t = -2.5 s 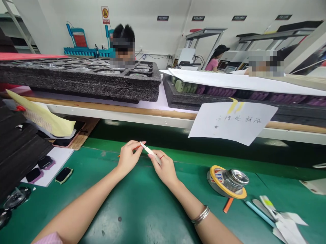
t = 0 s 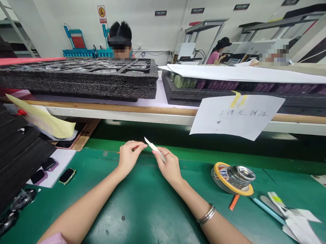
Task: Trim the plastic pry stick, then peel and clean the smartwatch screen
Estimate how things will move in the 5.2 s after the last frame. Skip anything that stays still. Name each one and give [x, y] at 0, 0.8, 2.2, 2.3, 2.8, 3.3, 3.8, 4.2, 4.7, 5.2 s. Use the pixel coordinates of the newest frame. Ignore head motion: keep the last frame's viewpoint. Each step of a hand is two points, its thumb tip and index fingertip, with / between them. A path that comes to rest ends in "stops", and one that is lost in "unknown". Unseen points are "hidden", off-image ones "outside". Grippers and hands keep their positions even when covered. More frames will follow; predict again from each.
white utility knife: [155, 149] [153, 151] [188, 223] [193, 239] [306, 240] outside [202, 212] [170, 186] [154, 158] [157, 158]
orange plastic pry stick: [132, 150] [133, 151] [157, 206] [163, 217] [244, 215] [271, 219] [278, 226] stops
orange plastic pry stick: [234, 202] [234, 202] [234, 202] [234, 202] [234, 202] [242, 201] [186, 212] [160, 187] [129, 169] [132, 156]
left hand: [145, 144]/[147, 146] [145, 144]/[149, 144] outside outside outside/[247, 235] [219, 206]/[226, 207] [179, 207]/[184, 212] [157, 162]/[155, 161] [143, 147]/[146, 144] [146, 150]/[152, 147]
right hand: [154, 151]/[152, 150] [152, 152]/[151, 150] [176, 220]/[176, 220] [181, 243]/[180, 233] [284, 234]/[281, 226] outside/[288, 241] [198, 216]/[192, 211] [159, 183]/[154, 179] [151, 152]/[142, 155] [154, 160]/[150, 156]

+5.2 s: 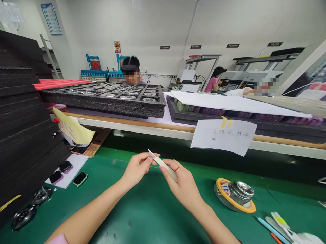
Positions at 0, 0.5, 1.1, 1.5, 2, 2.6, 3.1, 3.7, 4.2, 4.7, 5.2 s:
white utility knife: [164, 166] [165, 167] [169, 162] [168, 167] [170, 162] [179, 184] [179, 185] [183, 163] [178, 181] [174, 179] [171, 168]
orange plastic pry stick: [144, 161] [143, 162] [144, 161] [147, 164] [144, 162] [156, 174] [156, 175] [155, 169] [150, 177] [146, 170] [144, 165]
left hand: [156, 156]/[160, 156] [156, 158]/[158, 161] [155, 157]/[157, 159] [157, 162]/[163, 158] [157, 158]/[160, 160] [168, 185]/[175, 170] [172, 184]/[175, 172] [161, 171]/[172, 160] [160, 174]/[166, 189] [160, 170]/[164, 183] [158, 161]/[161, 166]
right hand: [162, 166]/[158, 164] [163, 166]/[158, 163] [166, 162]/[163, 162] [167, 167]/[164, 163] [169, 162]/[167, 161] [175, 183]/[173, 183] [174, 184]/[173, 186] [180, 167]/[176, 173] [176, 180]/[175, 179] [174, 179]/[175, 177] [170, 167]/[170, 166]

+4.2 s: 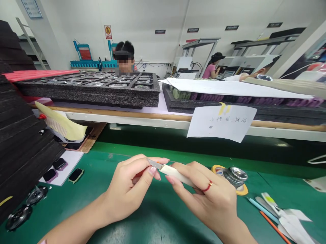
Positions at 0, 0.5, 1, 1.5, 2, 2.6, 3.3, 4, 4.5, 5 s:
white utility knife: [173, 173] [170, 172] [167, 159] [172, 168] [171, 168] [177, 174] [174, 182] [175, 182] [176, 184] [175, 186]
orange plastic pry stick: [143, 172] [140, 165] [138, 159] [144, 163] [140, 166] [150, 167] [148, 175] [146, 175] [148, 177] [148, 179]
left hand: [154, 167]/[160, 183] [155, 163]/[159, 176] [153, 153]/[156, 159] [153, 157]/[164, 157] [156, 160]/[156, 175] [162, 178]/[171, 166] [169, 185]/[171, 170] [170, 186]/[166, 163] [169, 186]/[169, 165] [169, 188]/[169, 166]
right hand: [171, 172]/[171, 171] [169, 171]/[170, 169] [166, 159]/[165, 157] [171, 166]/[168, 166] [168, 169]/[166, 167] [171, 174]/[168, 178] [168, 181]/[166, 187] [167, 182]/[166, 187] [168, 184]/[166, 188] [168, 186]/[167, 189]

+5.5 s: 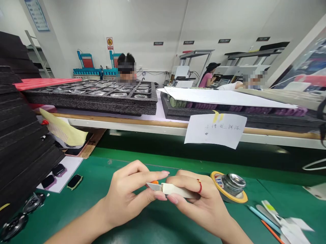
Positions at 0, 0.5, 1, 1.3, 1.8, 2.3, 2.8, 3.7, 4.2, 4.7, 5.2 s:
white utility knife: [173, 190] [175, 179] [179, 162] [176, 162] [178, 164] [173, 169] [196, 161] [171, 180] [170, 177] stops
orange plastic pry stick: [147, 184] [147, 183] [144, 174] [139, 172] [130, 149] [153, 182] [155, 164] [139, 180] [139, 177] [140, 176] [139, 174]
left hand: [165, 188]/[167, 174] [161, 183]/[165, 179] [150, 170]/[160, 160] [147, 162]/[143, 172] [136, 152]/[139, 144] [163, 185]/[178, 179] [152, 163]/[153, 162] [153, 172]/[162, 180] [157, 169]/[162, 178] [154, 169]/[162, 177] [155, 166]/[162, 172]
right hand: [165, 190]/[164, 193] [168, 179]/[166, 182] [173, 163]/[169, 165] [171, 164]/[166, 163] [169, 166]/[167, 164] [158, 174]/[153, 171] [177, 163]/[181, 173] [168, 180]/[163, 174] [168, 178]/[165, 172] [167, 178]/[162, 173] [167, 177]/[162, 173]

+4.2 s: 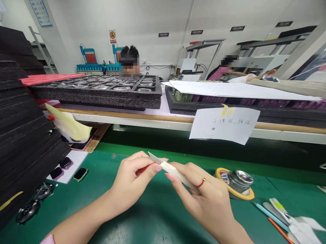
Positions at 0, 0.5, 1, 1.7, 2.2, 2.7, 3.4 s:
white utility knife: [173, 171] [173, 171] [173, 170] [170, 169] [177, 164] [173, 171] [179, 164]
orange plastic pry stick: [142, 170] [143, 169] [142, 168] [139, 165] [144, 164] [144, 168] [140, 164]
left hand: [161, 163]/[165, 172] [157, 163]/[165, 171] [158, 160]/[165, 166] [157, 158]/[161, 167] [156, 159]/[167, 155] [158, 163]/[168, 165] [156, 158]/[163, 158]
right hand: [172, 172]/[168, 166] [171, 172]/[166, 167] [170, 171]/[165, 167] [169, 170]/[165, 165] [172, 166]/[168, 162] [170, 172]/[165, 168] [174, 164]/[171, 160]

